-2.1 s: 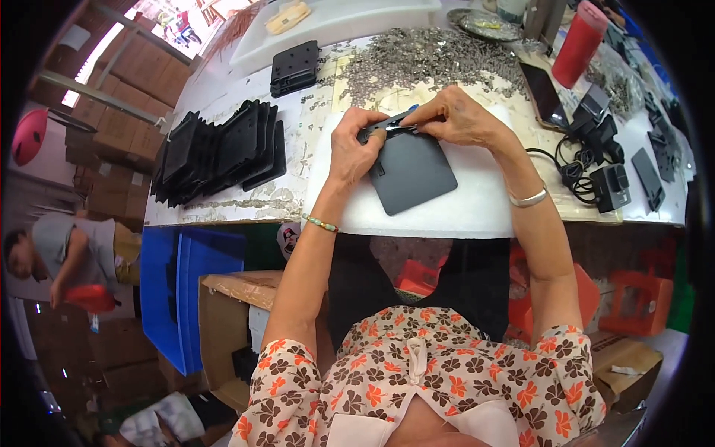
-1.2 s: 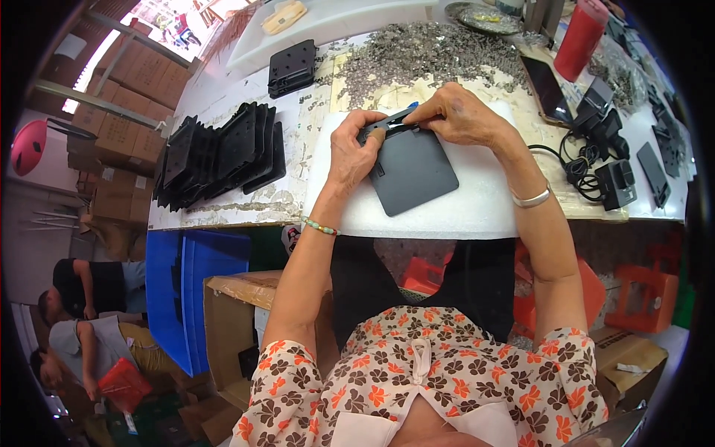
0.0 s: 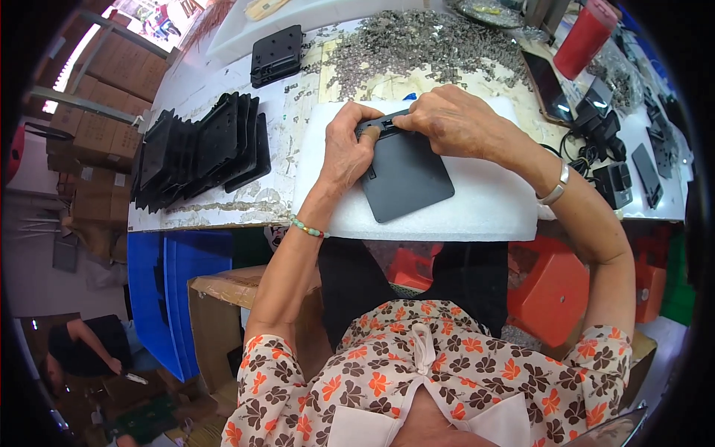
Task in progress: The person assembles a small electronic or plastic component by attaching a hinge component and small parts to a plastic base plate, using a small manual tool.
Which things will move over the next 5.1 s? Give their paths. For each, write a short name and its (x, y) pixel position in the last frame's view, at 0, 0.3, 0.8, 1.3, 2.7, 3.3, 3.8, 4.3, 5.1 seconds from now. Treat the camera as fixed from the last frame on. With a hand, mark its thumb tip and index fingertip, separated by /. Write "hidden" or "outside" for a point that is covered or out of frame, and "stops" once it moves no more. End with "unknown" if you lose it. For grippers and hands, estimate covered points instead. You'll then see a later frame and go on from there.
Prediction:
small green-handled screwdriver: (399, 120) (400, 121) (401, 121) (400, 123) (433, 94) (432, 101) (409, 124) (408, 128) (452, 127)
right hand: (430, 128)/(400, 120) (420, 130)/(412, 127) (430, 129)/(412, 125) (433, 131)/(408, 122) (429, 95)/(430, 101) (436, 108)/(419, 106) (439, 135)/(412, 127) (439, 137)/(418, 133) (440, 153)/(441, 131)

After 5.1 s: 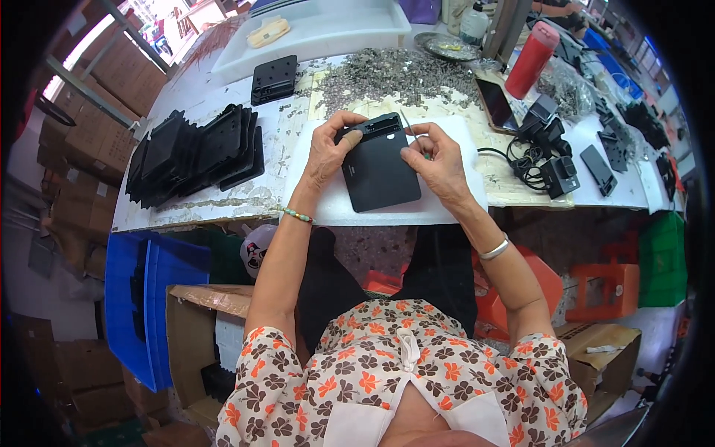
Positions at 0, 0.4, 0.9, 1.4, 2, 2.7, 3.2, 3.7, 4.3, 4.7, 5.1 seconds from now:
black plastic base plate: (379, 165) (364, 138) (375, 175) stops
small green-handled screwdriver: (413, 134) (408, 134) (402, 135) (394, 136) (360, 150) (358, 150) (353, 158) (350, 172) (366, 147) (369, 137) (362, 140)
left hand: (360, 137)/(365, 128) (328, 159)/(331, 143) (325, 175)/(331, 160) (353, 192)/(342, 180) (351, 196)/(338, 186) (352, 199)/(337, 189) (351, 198)/(336, 187) (352, 198)/(337, 189) (352, 195)/(338, 187) (353, 196)/(340, 180) (354, 195)/(341, 180)
right hand: (404, 154)/(405, 138) (390, 163)/(376, 145) (382, 190)/(381, 181) (383, 144)/(374, 164) (358, 112)/(356, 151) (350, 126)/(348, 175) (332, 141)/(341, 183) (330, 153)/(340, 195) (376, 102)/(370, 143) (381, 96)/(368, 126) (369, 97)/(359, 129)

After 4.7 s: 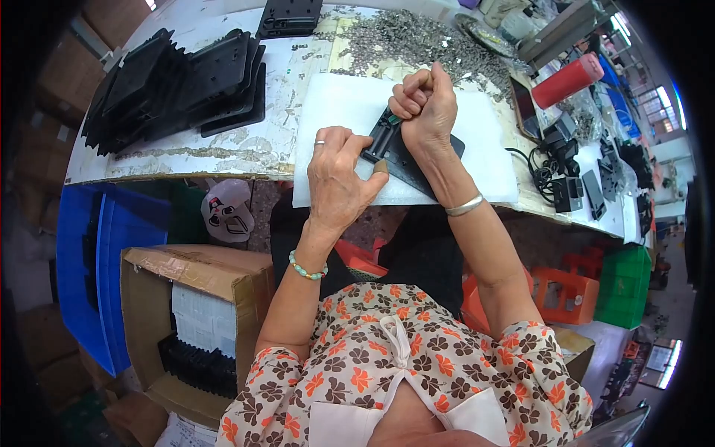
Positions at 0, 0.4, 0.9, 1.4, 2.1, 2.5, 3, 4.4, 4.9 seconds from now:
small green-handled screwdriver: (411, 104) (403, 106) (395, 102) (398, 100) (402, 96) (410, 89) (381, 102) (434, 87) (433, 89)
left hand: (376, 168)/(366, 146) (378, 167)/(368, 146) (378, 169)/(369, 147) (379, 168)/(368, 145) (378, 167)/(369, 147) (377, 166)/(368, 148) (375, 165)/(367, 148) (380, 158)/(375, 135) (381, 158)/(376, 134)
right hand: (437, 65)/(416, 92) (423, 60)/(404, 93) (396, 57)/(394, 94) (410, 57)/(406, 92) (409, 57)/(407, 93) (398, 58)/(398, 98) (357, 84)/(363, 122) (423, 54)/(413, 97) (427, 54)/(417, 92)

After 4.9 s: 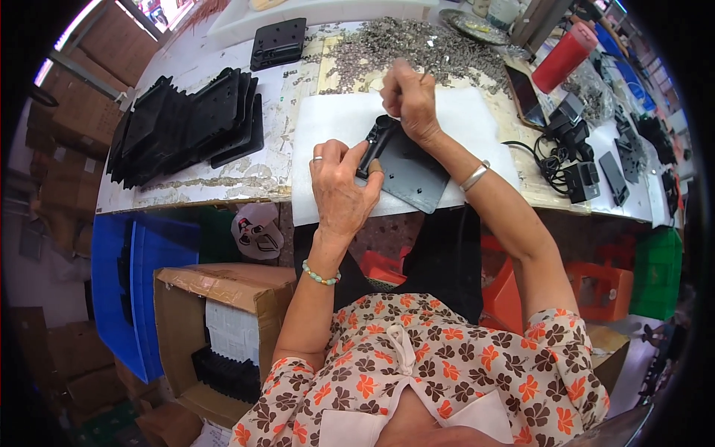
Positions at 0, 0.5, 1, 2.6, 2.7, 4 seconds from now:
black plastic base plate: (407, 165) (406, 165) (405, 164) (386, 139) (381, 135) (209, 98)
small green-handled screwdriver: (411, 94) (413, 93) (410, 92) hidden hidden (378, 89)
left hand: (373, 170)/(365, 148) (374, 169)/(365, 148) (372, 168)/(364, 147) (345, 141)/(333, 130) (339, 136)/(326, 126) (193, 119)/(198, 124)
right hand: (397, 61)/(397, 100) (399, 57)/(400, 101) (395, 55)/(387, 95) (383, 69)/(383, 93) (381, 75)/(382, 95) (377, 85)/(366, 77)

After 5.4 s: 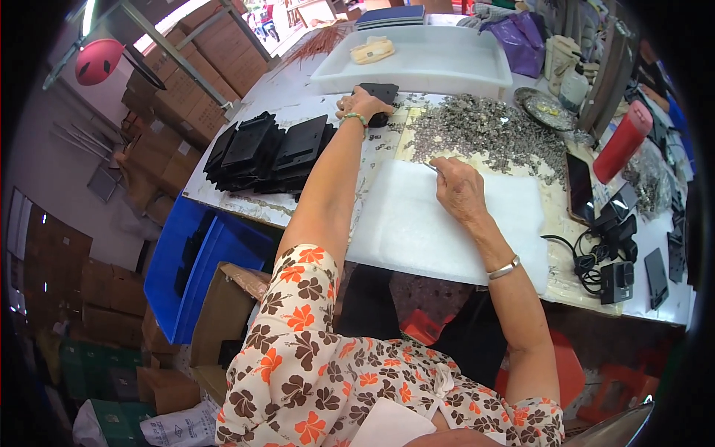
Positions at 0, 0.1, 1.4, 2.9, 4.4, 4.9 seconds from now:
black plastic base plate: (378, 96) (385, 96) (460, 197) (451, 205) (453, 211) (453, 211)
small green-handled screwdriver: (438, 171) (443, 171) (486, 161) (479, 167) (488, 155) (467, 141)
left hand: (389, 113)/(357, 95) (397, 114)/(365, 95) (418, 181)/(433, 158) (400, 151)/(405, 147) (442, 143)/(440, 141) (435, 137)/(434, 135)
right hand: (442, 174)/(435, 166) (447, 174)/(441, 166) (480, 156)/(483, 172) (465, 171)/(473, 179) (477, 150)/(485, 153) (454, 141)/(462, 150)

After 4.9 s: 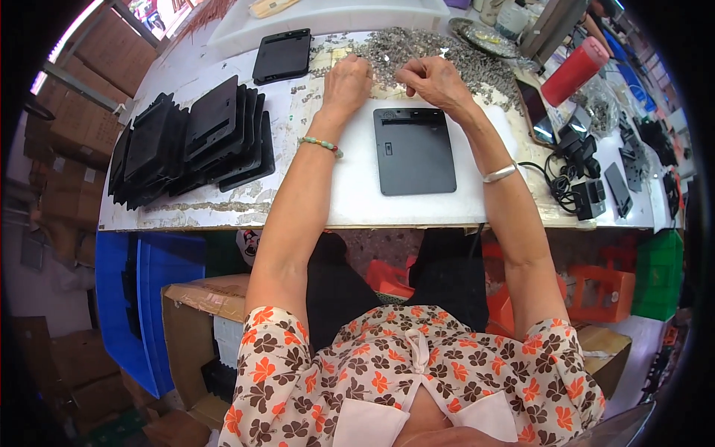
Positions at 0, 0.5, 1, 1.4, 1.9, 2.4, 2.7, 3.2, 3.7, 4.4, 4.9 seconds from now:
black plastic base plate: (414, 151) (414, 151) (414, 151) (414, 151) (414, 151) (414, 151) (414, 151) (414, 151) (414, 151) (414, 151) (410, 165)
small green-handled screwdriver: (411, 76) (412, 76) (419, 85) (433, 83) (437, 78) (420, 89) (422, 84) (423, 84) (419, 80) (412, 82) (417, 108)
small metal clip: hidden (388, 81) (389, 77) (400, 75) (403, 70) (377, 71) (368, 126) (373, 131) (376, 130) (375, 132) hidden
left hand: (365, 78)/(363, 76) (389, 88)/(387, 86) (386, 83)/(383, 80) (395, 82)/(391, 75) (399, 73)/(399, 66) (375, 76)/(374, 70) (363, 134)/(365, 124) (366, 140)/(369, 130) (370, 140)/(373, 129) (370, 140)/(371, 131) (375, 134)/(368, 128)
right hand: (397, 77)/(405, 87) (398, 77)/(399, 72) (395, 79)/(403, 92) (404, 76)/(409, 81) (409, 71)/(412, 75) (387, 87)/(390, 92) (390, 82)/(392, 87) (393, 81)/(392, 87) (390, 85)/(390, 89) (386, 88)/(384, 92) (387, 73)/(379, 104)

